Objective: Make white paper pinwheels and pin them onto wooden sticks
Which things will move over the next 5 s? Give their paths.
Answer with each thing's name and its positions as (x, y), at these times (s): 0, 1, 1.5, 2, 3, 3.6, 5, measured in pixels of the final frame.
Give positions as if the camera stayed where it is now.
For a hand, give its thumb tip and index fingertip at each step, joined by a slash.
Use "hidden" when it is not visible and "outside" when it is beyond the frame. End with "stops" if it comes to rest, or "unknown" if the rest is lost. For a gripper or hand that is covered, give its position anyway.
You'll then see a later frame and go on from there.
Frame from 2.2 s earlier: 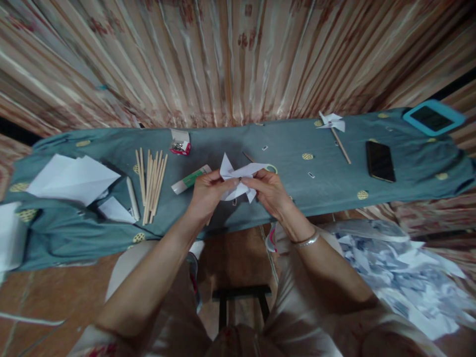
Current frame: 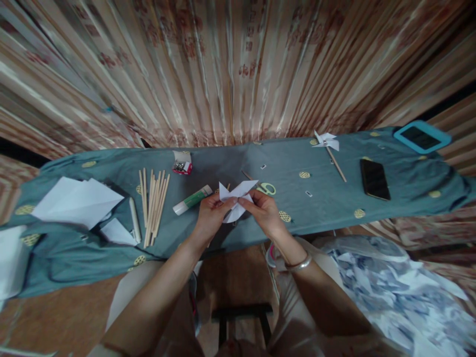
white paper pinwheel: (237, 199) (241, 201) (261, 194) (248, 212) (253, 229) (254, 228) (245, 213)
thin wooden stick: hidden hidden (218, 216) (224, 206) (232, 236) (235, 236) (230, 252)
left hand: (242, 199)/(237, 197) (245, 205)/(242, 200) (228, 201)/(229, 194) (231, 206)/(232, 203) (246, 232)/(242, 227) (247, 232)/(242, 232) (245, 236)/(239, 224)
right hand: (238, 199)/(241, 202) (242, 201)/(244, 202) (262, 197)/(264, 197) (252, 215)/(252, 213) (267, 231)/(259, 228) (268, 229)/(259, 226) (245, 216)/(248, 211)

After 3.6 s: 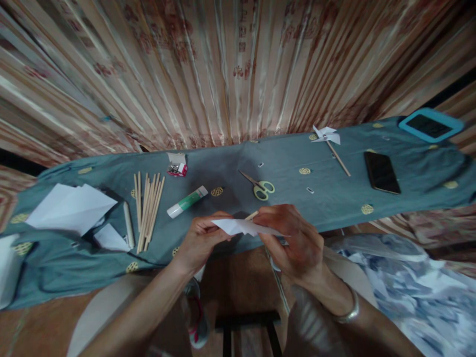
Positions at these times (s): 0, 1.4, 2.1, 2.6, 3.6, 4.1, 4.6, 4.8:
white paper pinwheel: (246, 227) (240, 213) (225, 235) stops
thin wooden stick: (227, 237) (225, 255) (232, 285) stops
left hand: (240, 232)/(236, 233) (240, 237)/(235, 225) (234, 261)/(226, 251) (234, 266)/(230, 258) (234, 260)/(234, 255) stops
right hand: (262, 228)/(251, 224) (240, 215)/(244, 211) (225, 235)/(228, 232) (232, 236)/(232, 234) stops

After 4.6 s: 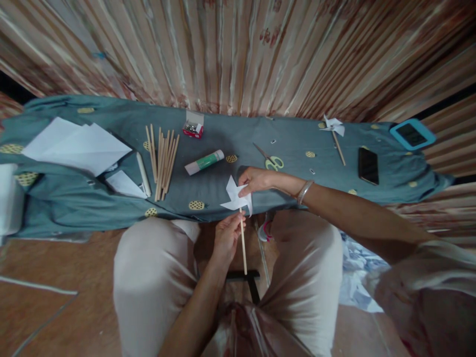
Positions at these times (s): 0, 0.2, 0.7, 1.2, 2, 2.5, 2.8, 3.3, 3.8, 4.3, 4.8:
white paper pinwheel: (239, 197) (239, 197) (238, 197) (246, 216) (252, 211) (254, 210) (254, 210) (255, 207) (240, 198) stops
thin wooden stick: (242, 235) (243, 234) (242, 234) (242, 223) (250, 226) (252, 224) (252, 225) (252, 226) (244, 234) stops
left hand: (245, 214)/(243, 214) (246, 215)/(244, 214) (246, 215)/(243, 214) (245, 218)/(244, 217) (249, 224)/(247, 231) (253, 226)/(250, 233) unknown
right hand: (240, 198)/(244, 195) (239, 198)/(244, 195) (239, 198)/(244, 196) (250, 214)/(248, 214) (267, 218)/(259, 211) (272, 216)/(263, 210) (270, 216)/(263, 209) (263, 208)/(261, 208) (242, 199)/(244, 201) stops

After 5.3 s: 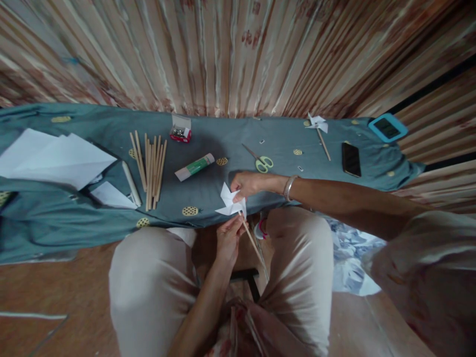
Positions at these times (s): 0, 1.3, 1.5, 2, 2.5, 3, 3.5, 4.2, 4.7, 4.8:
white paper pinwheel: (233, 202) (237, 201) (236, 196) (220, 164) (223, 149) (233, 147) (233, 147) (220, 155) (230, 160) (231, 160)
thin wooden stick: (251, 235) (238, 241) (241, 237) (234, 208) (235, 191) (246, 188) (243, 186) (227, 191) (231, 196) (231, 194)
left hand: (247, 217)/(243, 216) (243, 218)/(239, 217) (244, 216)/(239, 213) (235, 188)/(230, 186) (238, 182)/(233, 178) (246, 191)/(243, 187) (230, 181)/(224, 184) (230, 181)/(227, 195) (234, 188)/(227, 203) (234, 188)/(227, 203)
right hand: (236, 202)/(240, 201) (235, 189)/(246, 194) (250, 167)/(248, 174) (249, 184)/(242, 195) (238, 204)/(237, 208) (248, 198)/(247, 201) (244, 195)/(245, 199) (236, 190)/(236, 196) (244, 169)/(240, 174) (244, 168)/(240, 173)

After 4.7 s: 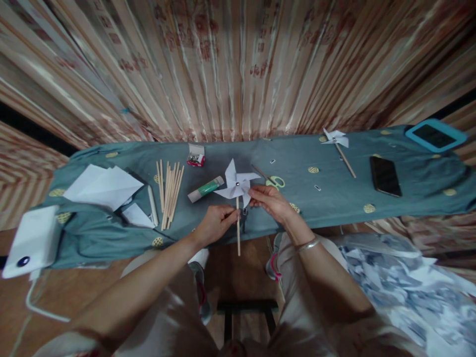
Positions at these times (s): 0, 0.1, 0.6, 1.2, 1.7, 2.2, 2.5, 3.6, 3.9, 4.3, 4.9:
white paper pinwheel: (237, 183) (238, 183) (236, 179) (234, 177) (240, 179) (240, 178) (244, 181) (248, 183) (249, 184) (249, 183) (251, 181)
left hand: (241, 211)/(235, 226) (241, 210)/(234, 225) (241, 207)/(235, 221) (240, 205)/(234, 219) (242, 206)/(234, 220) (242, 205)/(236, 218) (244, 208)/(237, 221) (247, 211)/(241, 224) (246, 211)/(242, 222) (248, 211)/(246, 220) (250, 210)/(247, 217)
right hand: (248, 193)/(247, 196) (249, 193)/(247, 195) (242, 191)/(244, 193) (265, 177)/(265, 185) (255, 184)/(255, 184) (254, 183)/(252, 189) (253, 184)/(253, 190) (263, 178)/(260, 179) (262, 179)/(261, 181) (261, 180)/(262, 182) (263, 175)/(262, 179)

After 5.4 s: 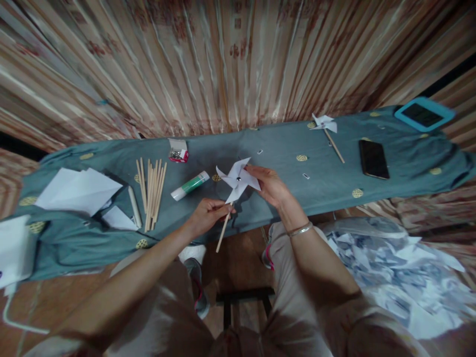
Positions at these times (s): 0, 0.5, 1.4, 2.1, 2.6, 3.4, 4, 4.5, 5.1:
white paper pinwheel: (239, 177) (235, 174) (229, 171) stops
thin wooden stick: (227, 215) (227, 211) (228, 207) stops
right hand: (245, 170)/(244, 170) (242, 173)/(246, 174) (233, 181)/(237, 180) (244, 169)/(244, 172) (240, 171)/(246, 178) (231, 179)/(237, 182) (244, 167)/(245, 173) (242, 170)/(246, 176) (239, 173)/(243, 178)

